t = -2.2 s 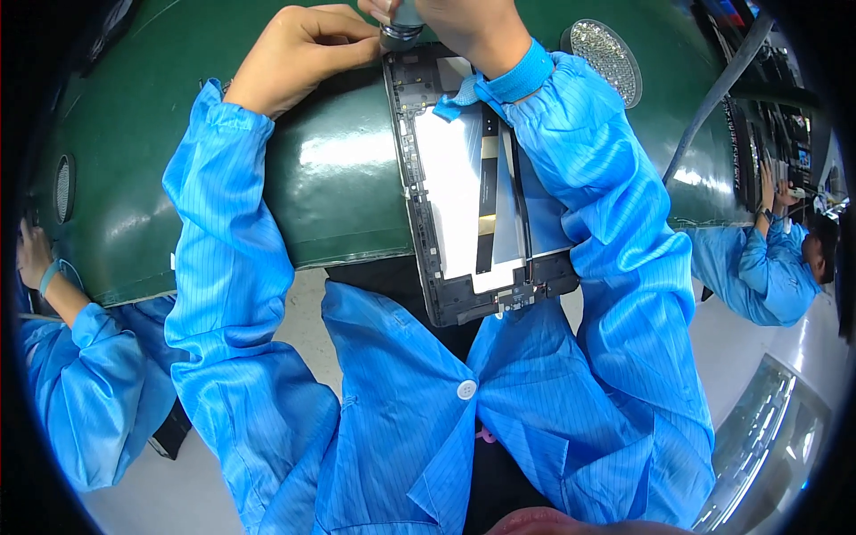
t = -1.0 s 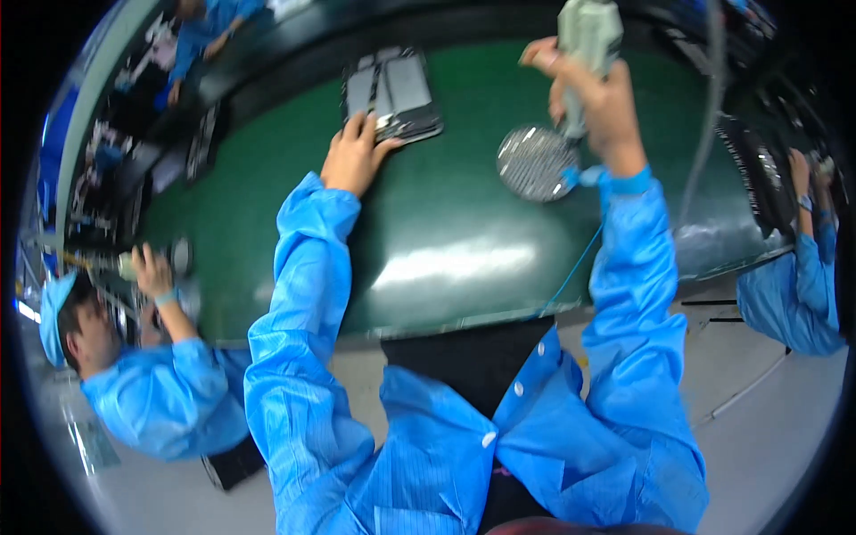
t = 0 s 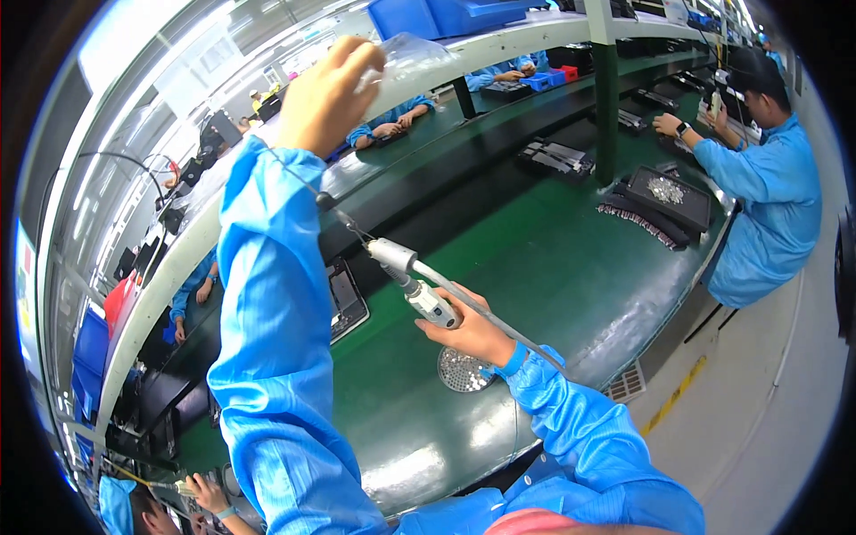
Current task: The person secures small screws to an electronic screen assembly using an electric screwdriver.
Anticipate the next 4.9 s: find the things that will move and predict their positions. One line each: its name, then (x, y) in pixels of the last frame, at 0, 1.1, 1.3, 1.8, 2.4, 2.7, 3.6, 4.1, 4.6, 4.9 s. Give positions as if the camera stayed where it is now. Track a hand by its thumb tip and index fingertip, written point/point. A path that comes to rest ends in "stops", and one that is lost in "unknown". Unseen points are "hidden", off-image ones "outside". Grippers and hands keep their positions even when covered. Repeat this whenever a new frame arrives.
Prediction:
clear plastic bag of small metal parts: (408, 60) (367, 47) (366, 61) (371, 58) (375, 67) (373, 76) (390, 73) (379, 65) (383, 61) (363, 56)
left hand: (381, 81)/(379, 66) (331, 73)/(353, 60) (340, 70)/(357, 57) (350, 89)/(361, 70) (349, 86)/(357, 71) (352, 99)/(356, 82) (367, 90)/(380, 77) (349, 67)/(367, 55) (367, 79)/(379, 65) (335, 60)/(350, 49)
right hand: (424, 323)/(428, 298) (419, 333)/(421, 307) (418, 335)/(421, 309) (417, 337)/(418, 311) (415, 340)/(417, 316) (416, 340)/(418, 318) (419, 338)/(419, 312) stops

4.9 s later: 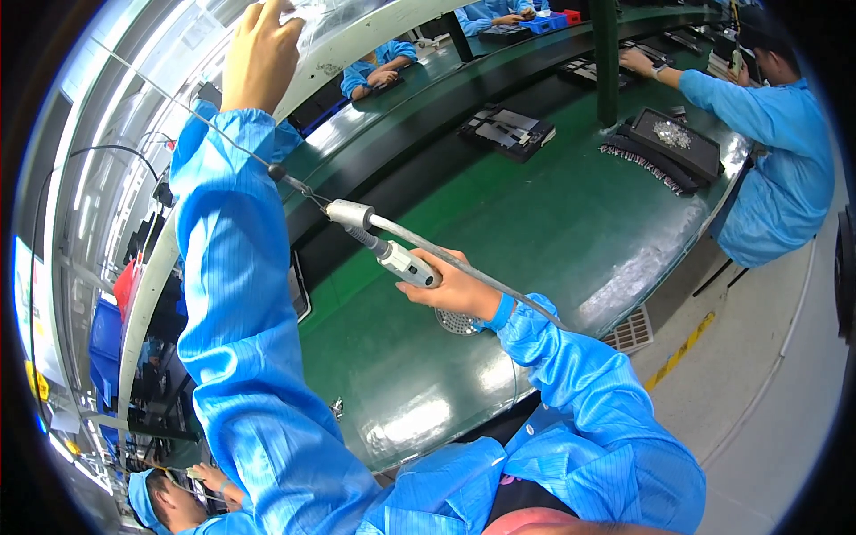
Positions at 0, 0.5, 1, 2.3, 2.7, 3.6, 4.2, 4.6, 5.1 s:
white electric screwdriver: (407, 265) (412, 263) (407, 270) (365, 316) stops
clear plastic bag of small metal parts: (325, 19) (320, 15) (332, 14) (387, 392) (394, 393) (399, 404) (404, 408) (397, 405) (312, 423)
left hand: (289, 32)/(302, 19) (282, 21)/(269, 30) (332, 26)/(330, 16) (360, 398)/(365, 387) (425, 405)/(404, 405) (395, 409)/(403, 420) (436, 424)/(381, 378) (393, 424)/(372, 389) (296, 442)/(292, 412)
right hand: (402, 290)/(402, 265) (409, 288)/(407, 261) (403, 294)/(401, 268) (401, 381)/(401, 387) (407, 395)/(412, 395) (391, 404)/(408, 418) (408, 400)/(426, 388) (407, 389)/(423, 380) (413, 376)/(425, 371)

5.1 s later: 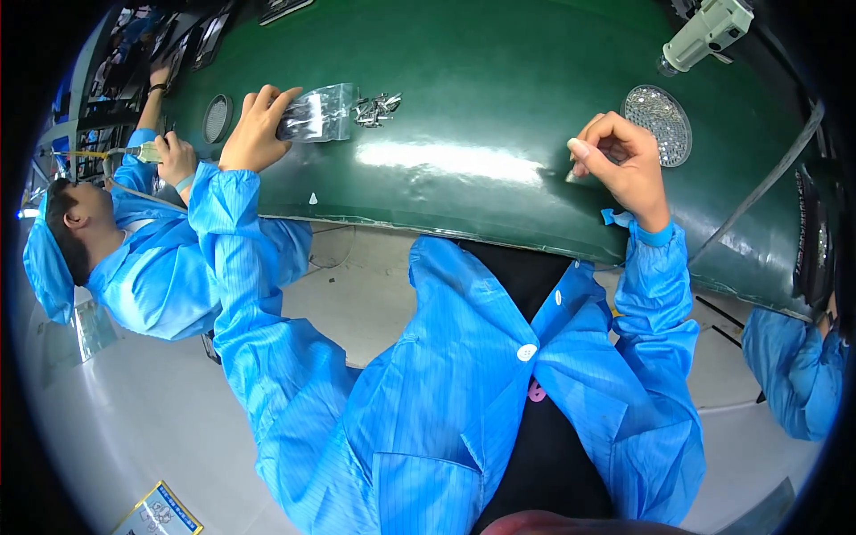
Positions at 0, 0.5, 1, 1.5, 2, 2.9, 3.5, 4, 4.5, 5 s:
white electric screwdriver: (705, 35) (705, 35) (705, 35) (705, 35) (705, 35) (683, 28) (699, 39) (743, 79) (760, 100) (746, 85)
black and silver screen assembly: outside outside outside outside outside outside outside outside outside (531, 86)
clear plastic bag of small metal parts: (317, 115) (327, 108) (325, 110) (319, 124) (316, 118) (320, 113) (325, 113) (340, 106) stops
left hand: (278, 136)/(297, 89) (287, 131)/(308, 78) (282, 124)/(295, 97) (256, 121)/(269, 115) (268, 103)/(273, 108) (280, 104)/(290, 96) (354, 95)/(352, 78) outside outside (477, 47)/(438, 11)
right hand: (569, 146)/(586, 152) (565, 148)/(582, 154) (563, 145)/(579, 154) (562, 148)/(578, 157) (559, 153)/(574, 163) (623, 2)/outside (647, 26)/outside (695, 58)/(712, 28) (728, 75)/(734, 71) (712, 51)/(709, 47)

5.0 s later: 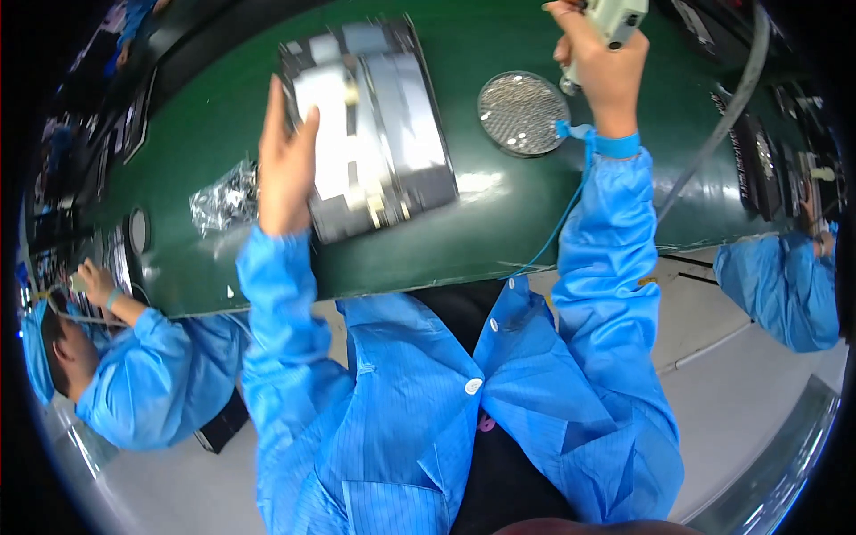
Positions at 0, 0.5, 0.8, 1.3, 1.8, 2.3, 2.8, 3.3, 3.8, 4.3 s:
white electric screwdriver: (609, 24) (578, 30) (572, 28) (555, 97) (534, 119) (539, 128) (525, 131) (529, 134) (530, 129) (514, 127)
black and silver screen assembly: (369, 130) (427, 221) stops
small thin metal bracket: hidden hidden hidden (243, 125) (328, 96) (318, 99) (336, 107) (325, 97) (324, 96) (343, 115)
left hand: (319, 107)/(281, 81) (369, 204)/(342, 185) (244, 148)/(239, 145) (226, 136)/(224, 136) (314, 97)/(316, 83) (309, 108)/(306, 91) (316, 114)/(321, 96) (311, 112)/(315, 93) (312, 110)/(312, 99) (322, 124)/(328, 116)
right hand: (557, 4)/(556, 2) (552, 15)/(544, 8) (539, 13)/(533, 4) (537, 17)/(533, 9) (518, 42)/(503, 49) (555, 50)/(536, 49) (538, 52)/(520, 52) (533, 49)/(517, 53) (529, 48)/(515, 39) (527, 48)/(512, 38)

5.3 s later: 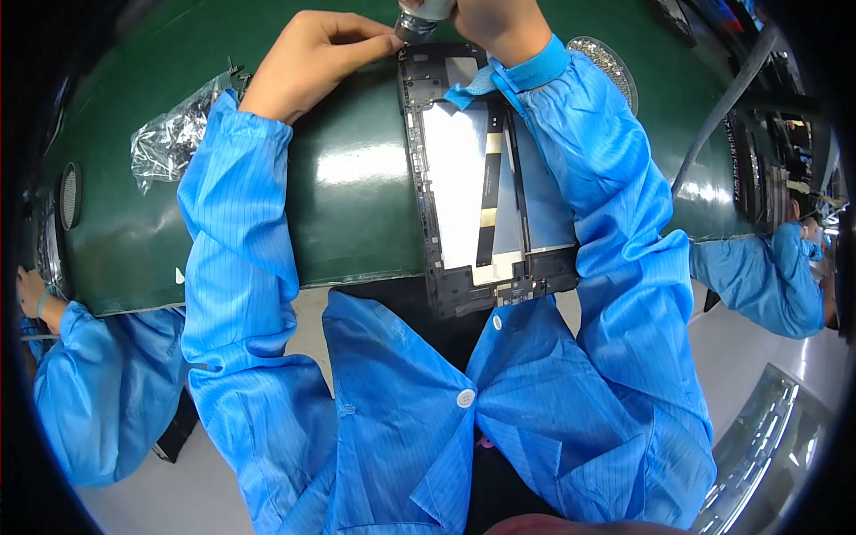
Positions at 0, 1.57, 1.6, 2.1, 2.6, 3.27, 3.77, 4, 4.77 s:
white electric screwdriver: (424, 13) (417, 34) (418, 32) (424, 5) (713, 22) (676, 2) (667, 17) (707, 55) (699, 31)
black and silver screen assembly: (487, 182) (487, 182) (487, 182) (487, 182) (464, 24) outside stops
black and silver screen assembly: hidden hidden hidden hidden hidden (731, 17) outside outside (477, 165)
left hand: (387, 46)/(390, 39) (378, 45)/(380, 40) (376, 46)/(377, 43) (385, 92)/(352, 69) (441, 123)/(420, 62) outside outside outside (332, 132)/(312, 119)
right hand: outside outside outside outside outside (668, 15)/(674, 5) (657, 26)/(662, 14) (669, 34)/(667, 28) (662, 17)/(650, 5)

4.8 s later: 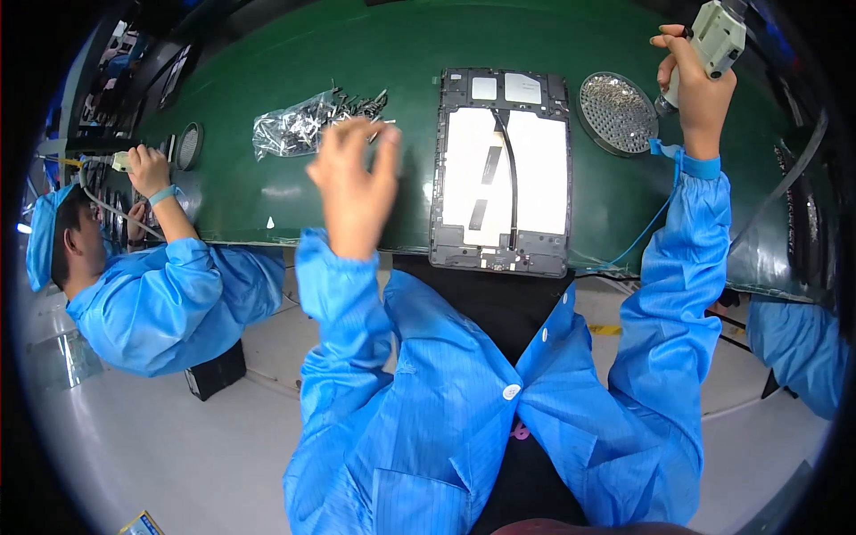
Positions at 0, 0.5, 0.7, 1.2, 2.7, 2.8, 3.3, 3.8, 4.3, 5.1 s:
white electric screwdriver: (709, 43) (694, 44) (696, 50) (667, 49) (630, 102) (629, 101) (629, 104) (629, 102) (626, 99) (453, 56)
small thin metal bracket: hidden hidden (322, 86) (450, 24) (423, 36) (425, 33) (428, 33) (430, 37) (436, 45) (462, 83)
left hand: (399, 140)/(387, 128) (359, 99)/(358, 94) (321, 97)/(323, 88) (447, 35)/(447, 30) (419, 38)/(419, 27) (419, 39)/(417, 29) (420, 39)/(417, 31) (423, 41)/(421, 33) (421, 52)/(425, 46) (451, 85)/(450, 76)
right hand: (671, 35)/(662, 26) (651, 39)/(649, 34) (653, 45)/(651, 39) (628, 35)/(613, 42) (620, 52)/(606, 48) (618, 51)/(605, 49) (615, 53)/(603, 52) (612, 52)/(600, 51) (618, 45)/(604, 38) outside

